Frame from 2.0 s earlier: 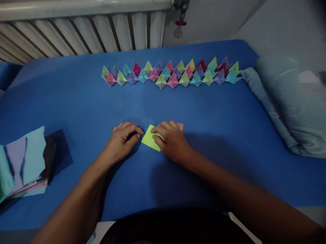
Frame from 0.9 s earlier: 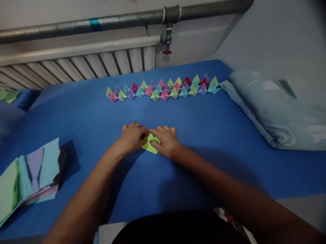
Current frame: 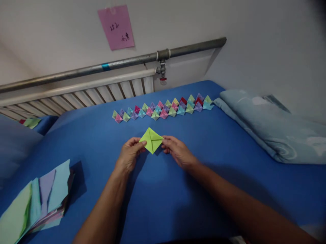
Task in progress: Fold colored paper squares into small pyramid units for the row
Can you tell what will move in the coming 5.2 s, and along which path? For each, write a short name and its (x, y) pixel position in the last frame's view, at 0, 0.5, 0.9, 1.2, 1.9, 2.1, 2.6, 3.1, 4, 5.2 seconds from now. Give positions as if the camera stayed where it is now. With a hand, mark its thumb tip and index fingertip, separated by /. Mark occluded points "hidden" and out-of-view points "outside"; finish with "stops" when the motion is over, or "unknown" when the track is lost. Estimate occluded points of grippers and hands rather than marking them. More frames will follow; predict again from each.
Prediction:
lime green folded paper: (151, 140) (158, 145) (157, 153) (157, 152) (157, 160) (156, 163) (156, 161) stops
left hand: (149, 141)/(144, 141) (157, 150)/(153, 148) (156, 150)/(152, 153) (153, 148)/(151, 154) (151, 161)/(154, 160) (152, 169)/(155, 166) (149, 166)/(151, 164) (150, 162)/(150, 164) (151, 160)/(147, 163) (150, 160)/(144, 163)
right hand: (160, 140)/(158, 138) (157, 145)/(155, 143) (157, 153)/(154, 152) (158, 152)/(155, 152) (159, 161)/(158, 161) (160, 168)/(159, 165) (165, 163)/(165, 166) (164, 161)/(165, 164) (163, 159)/(166, 162) (164, 163)/(155, 161)

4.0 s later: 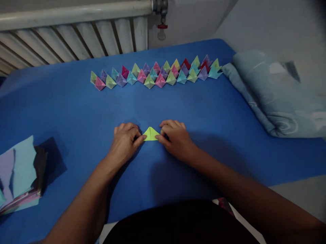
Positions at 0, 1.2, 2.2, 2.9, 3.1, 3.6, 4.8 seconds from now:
lime green folded paper: (150, 135) (149, 135) (150, 134) (150, 136) (152, 136) (155, 135) (148, 125)
left hand: (144, 135)/(140, 139) (143, 136)/(136, 139) (155, 152)/(152, 139) (154, 152)/(152, 139) (154, 151)/(152, 140) (151, 139)/(151, 136) (140, 126)/(143, 130)
right hand: (158, 134)/(162, 138) (159, 138)/(149, 136) (157, 138)/(149, 135) (157, 150)/(154, 137) (164, 150)/(160, 137) (178, 140)/(171, 137) (172, 136)/(168, 134)

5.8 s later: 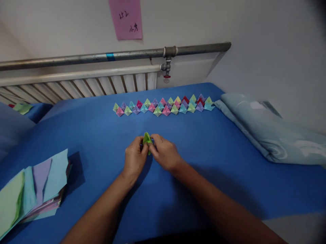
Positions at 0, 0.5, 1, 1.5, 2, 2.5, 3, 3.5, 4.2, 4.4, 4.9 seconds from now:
lime green folded paper: (147, 140) (148, 142) (148, 143) (149, 141) (147, 143) (146, 149) (146, 149) (146, 150) (151, 161) (154, 170) (156, 169)
left hand: (147, 142)/(148, 139) (145, 141)/(147, 138) (144, 144)/(147, 138) (146, 141)/(147, 138) (148, 140)/(143, 135) (147, 140)/(144, 141) (146, 140)/(143, 142) (146, 142)/(142, 143) (150, 151)/(148, 151) (148, 167)/(153, 166) (153, 177)/(156, 171)
right hand: (150, 144)/(149, 141) (153, 141)/(148, 138) (154, 141)/(148, 138) (155, 141)/(151, 139) (150, 142)/(153, 140) (147, 148)/(149, 141) (146, 153)/(147, 150) (146, 154)/(149, 152) (158, 164)/(155, 167) (160, 171)/(158, 174) (164, 174)/(158, 171)

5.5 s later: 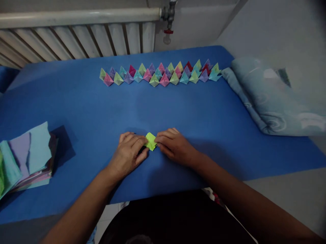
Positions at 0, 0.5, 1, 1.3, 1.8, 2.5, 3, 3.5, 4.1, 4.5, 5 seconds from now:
lime green folded paper: (151, 142) (151, 142) (151, 141) (151, 141) (151, 141) (151, 142) (152, 142) (148, 145) (155, 137) (157, 136) (155, 143)
left hand: (147, 147)/(149, 143) (146, 145)/(148, 142) (146, 141)/(146, 143) (147, 139)/(144, 143) (147, 138)/(142, 143) (147, 139)/(139, 141) (151, 137)/(153, 134) (147, 140)/(148, 140) (154, 137)/(147, 137) (153, 136)/(155, 138) (152, 150)/(154, 145)
right hand: (158, 144)/(155, 143) (158, 144)/(154, 143) (157, 139)/(156, 141) (155, 136)/(156, 140) (155, 136)/(157, 140) (155, 137)/(159, 139) (157, 137)/(160, 137) (165, 136)/(165, 134) (155, 141)/(159, 145) (159, 137)/(159, 138) (160, 147)/(156, 143)

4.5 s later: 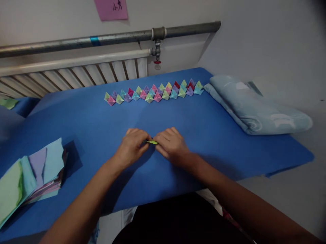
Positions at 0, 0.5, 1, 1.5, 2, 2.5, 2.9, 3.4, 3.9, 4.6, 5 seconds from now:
lime green folded paper: (152, 142) (152, 149) (152, 150) (152, 150) (154, 149) (153, 147) (153, 147) (153, 147) (153, 147) (152, 146) (152, 149)
left hand: (149, 142)/(151, 144) (150, 155)/(151, 151) (148, 154)/(151, 150) (148, 152)/(154, 146) (149, 151)/(153, 146) (149, 150)/(153, 146) (149, 150)/(152, 145) (149, 148)/(149, 150) (149, 147)/(148, 150) (148, 152)/(150, 150) (147, 154)/(150, 150)
right hand: (155, 143)/(154, 144) (157, 153)/(153, 149) (158, 152)/(153, 151) (158, 151)/(154, 153) (159, 150)/(156, 150) (158, 149)/(159, 151) (158, 148)/(159, 150) (157, 147)/(158, 150) (157, 146)/(159, 148) (158, 149)/(157, 150) (159, 151)/(154, 153)

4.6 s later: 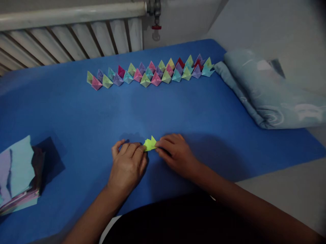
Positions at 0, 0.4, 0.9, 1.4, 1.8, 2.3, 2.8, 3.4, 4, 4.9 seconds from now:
left hand: (145, 152)/(147, 149) (143, 154)/(147, 148) (144, 152)/(151, 145) (147, 151)/(152, 146) (147, 146)/(148, 148) (148, 144)/(147, 146) (147, 144)/(146, 144) (145, 146)/(149, 144) (152, 147)/(149, 144) (145, 149)/(149, 145)
right hand: (157, 148)/(155, 148) (158, 151)/(152, 153) (158, 152)/(153, 153) (157, 148)/(155, 149) (155, 144)/(156, 146) (155, 142)/(157, 146) (155, 142)/(157, 145) (155, 143)/(159, 144) (155, 142)/(161, 144) (158, 144)/(163, 144)

